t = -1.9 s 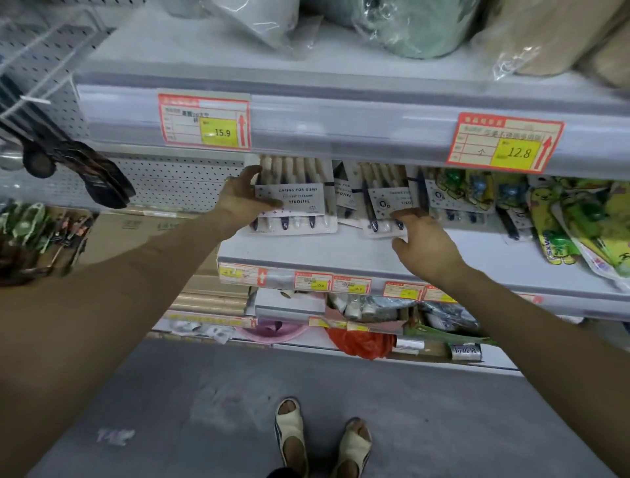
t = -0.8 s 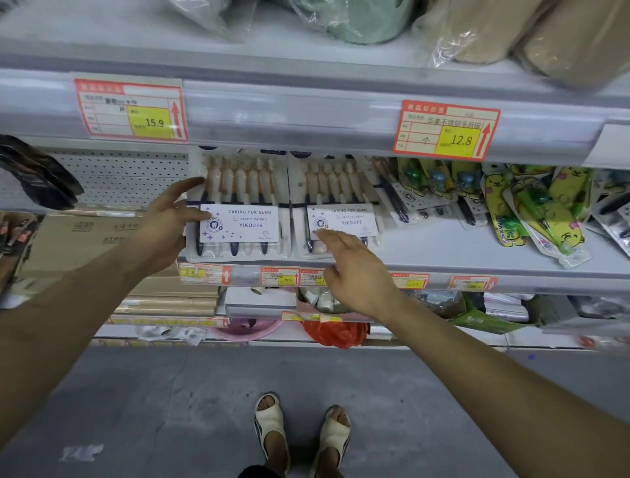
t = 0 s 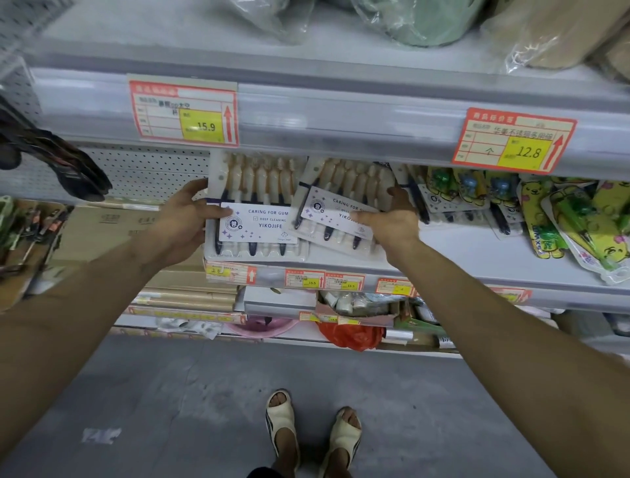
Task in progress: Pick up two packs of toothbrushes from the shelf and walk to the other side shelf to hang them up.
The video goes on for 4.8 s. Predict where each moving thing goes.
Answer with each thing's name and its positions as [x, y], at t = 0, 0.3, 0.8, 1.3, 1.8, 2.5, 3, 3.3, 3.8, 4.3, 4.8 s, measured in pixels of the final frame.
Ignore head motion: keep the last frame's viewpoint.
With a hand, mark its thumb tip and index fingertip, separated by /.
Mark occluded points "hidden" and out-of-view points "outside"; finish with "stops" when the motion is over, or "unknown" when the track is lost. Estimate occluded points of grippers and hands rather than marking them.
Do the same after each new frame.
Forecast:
white six-piece toothbrush pack: [256, 205] [241, 205] [262, 220] [521, 272] outside outside outside outside outside outside hidden
white six-piece toothbrush pack: [342, 206] [334, 210] [382, 239] outside outside outside outside outside outside hidden hidden
left hand: [231, 218]/[223, 186] [219, 212]/[216, 194] [226, 228]/[240, 213] [475, 285]/[484, 253] outside outside outside outside outside outside unknown
right hand: [346, 213]/[382, 195] [345, 213]/[371, 201] [400, 278]/[405, 249] outside outside outside outside outside unknown

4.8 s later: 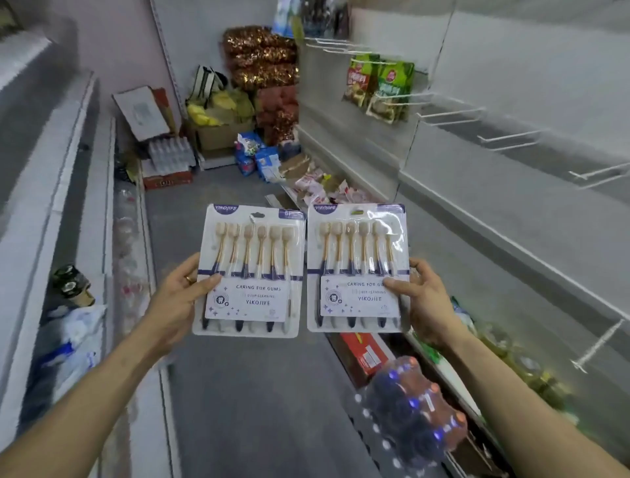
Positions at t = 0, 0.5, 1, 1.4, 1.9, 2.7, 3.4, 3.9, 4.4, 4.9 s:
white six-piece toothbrush pack: [250, 270] [287, 172] [322, 122] [352, 88] [381, 58] [386, 42] [387, 43] [392, 47] [395, 47] [410, 29]
white six-piece toothbrush pack: [358, 268] [347, 164] [338, 83] [314, 15] outside outside outside outside stops
left hand: [220, 278]/[222, 253] [265, 177]/[269, 162] [305, 123]/[310, 112] [338, 90]/[349, 81] [364, 60]/[376, 48] [370, 46]/[379, 31] [371, 49]/[379, 32] [375, 51]/[383, 35] [377, 50]/[388, 36] [395, 44]/[409, 33]
right hand: [386, 283]/[393, 264] [378, 204]/[389, 196] [388, 156]/[401, 149] [402, 127]/[420, 120] [431, 88]/[450, 79] [454, 44]/[476, 29] [490, 46]/[512, 36] [518, 53]/[539, 45] [528, 59]/[554, 53] [432, 44]/[452, 34]

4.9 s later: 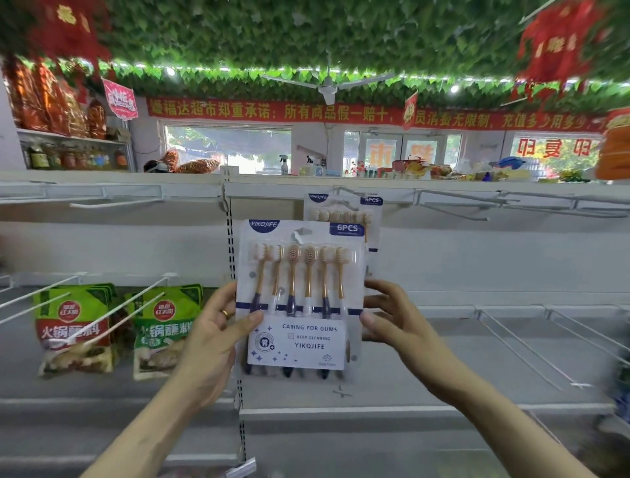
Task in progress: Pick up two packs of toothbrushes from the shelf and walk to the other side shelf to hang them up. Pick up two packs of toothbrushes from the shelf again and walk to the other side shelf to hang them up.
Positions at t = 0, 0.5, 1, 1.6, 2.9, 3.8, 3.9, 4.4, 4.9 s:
white six-piece toothbrush pack: [300, 300] [351, 284] [353, 271] [345, 244] [337, 239] [336, 240] [336, 240] hidden hidden
left hand: [262, 321]/[252, 283] [313, 302]/[301, 266] [313, 289]/[301, 258] [317, 254]/[316, 237] [310, 248]/[310, 232] [323, 295]/[316, 268] [359, 317]/[354, 286] outside unknown
right hand: [362, 313]/[363, 284] [397, 315]/[400, 284] [394, 297]/[396, 269] [371, 264]/[371, 253] [366, 256]/[366, 254] [402, 303]/[409, 281] [428, 328]/[434, 303] outside unknown

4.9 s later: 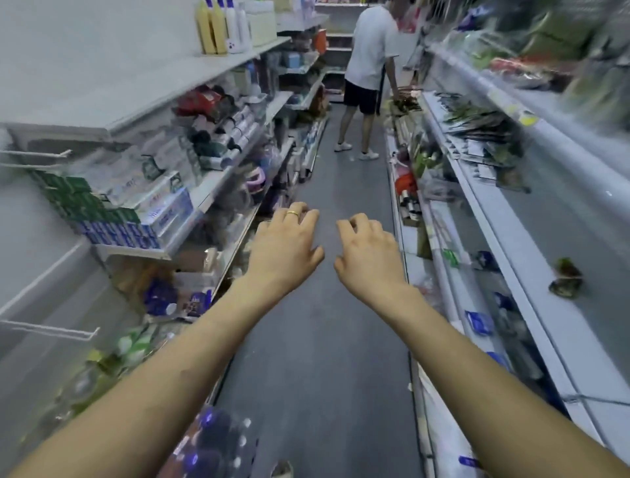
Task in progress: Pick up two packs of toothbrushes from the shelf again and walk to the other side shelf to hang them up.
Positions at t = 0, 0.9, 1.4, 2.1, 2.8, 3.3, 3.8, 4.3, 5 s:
left hand: [319, 250]/[310, 219] [360, 127]/[358, 114] [358, 101]/[357, 92] [380, 85]/[382, 79] [397, 75]/[402, 70] [421, 78]/[428, 74] [434, 83]/[438, 86] [436, 90]/[442, 92] [435, 90]/[439, 93]
right hand: [338, 252]/[343, 229] [374, 127]/[378, 116] [369, 100]/[371, 91] [387, 85]/[391, 79] [402, 77]/[408, 73] [426, 84]/[433, 81] [437, 91]/[442, 93] [442, 97]/[449, 101] [441, 96]/[447, 100]

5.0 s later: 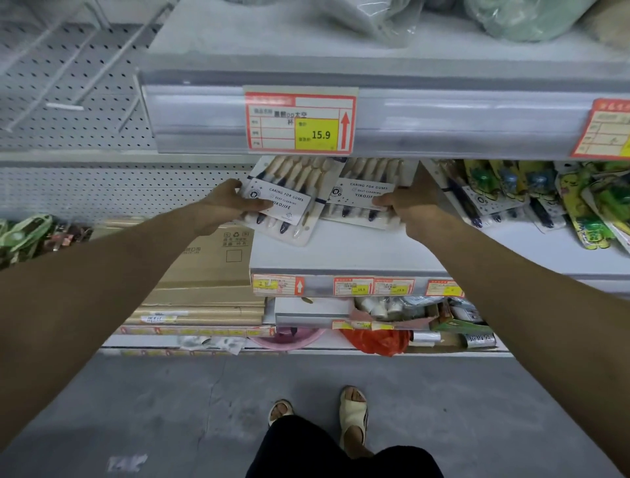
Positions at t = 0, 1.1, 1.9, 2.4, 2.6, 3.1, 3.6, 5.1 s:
white six-piece toothbrush pack: [288, 193] [252, 201] [350, 223] outside outside outside outside hidden
white six-piece toothbrush pack: [366, 187] [362, 251] [488, 272] outside outside outside hidden hidden
left hand: [271, 206]/[256, 194] [219, 224]/[220, 198] [334, 255]/[325, 214] outside outside outside outside unknown
right hand: [372, 202]/[396, 192] [383, 290]/[389, 253] [537, 318]/[553, 286] outside outside outside unknown

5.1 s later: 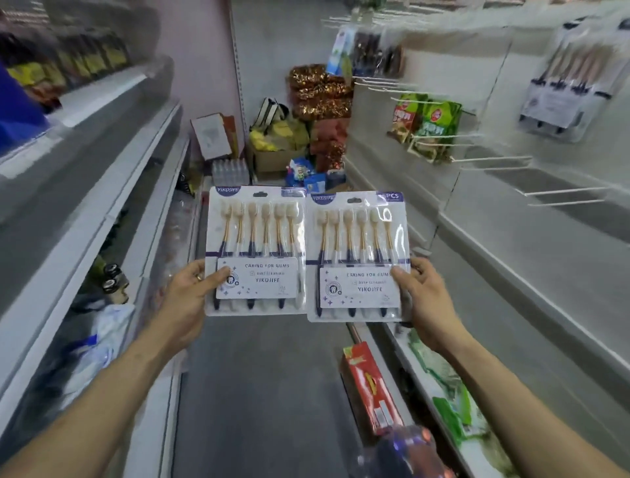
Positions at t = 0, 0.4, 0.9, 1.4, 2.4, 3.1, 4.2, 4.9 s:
white six-piece toothbrush pack: [255, 250] [307, 174] [387, 133] [429, 103] [434, 85] [439, 79] [443, 85] [475, 77]
white six-piece toothbrush pack: [357, 256] [387, 192] [457, 148] [479, 97] [481, 65] [519, 69] [545, 69] [545, 69]
left hand: [228, 271]/[226, 262] [282, 179]/[285, 181] [362, 135]/[367, 135] [403, 105]/[411, 107] [410, 89]/[420, 87] [415, 82]/[423, 81] [416, 88]/[427, 88] [444, 81]/[454, 84]
right hand: [396, 269]/[398, 262] [414, 209]/[421, 208] [484, 173]/[491, 171] [509, 121]/[519, 117] [510, 89]/[524, 85] [541, 95]/[554, 95] [549, 94]/[568, 97] [478, 107]/[494, 98]

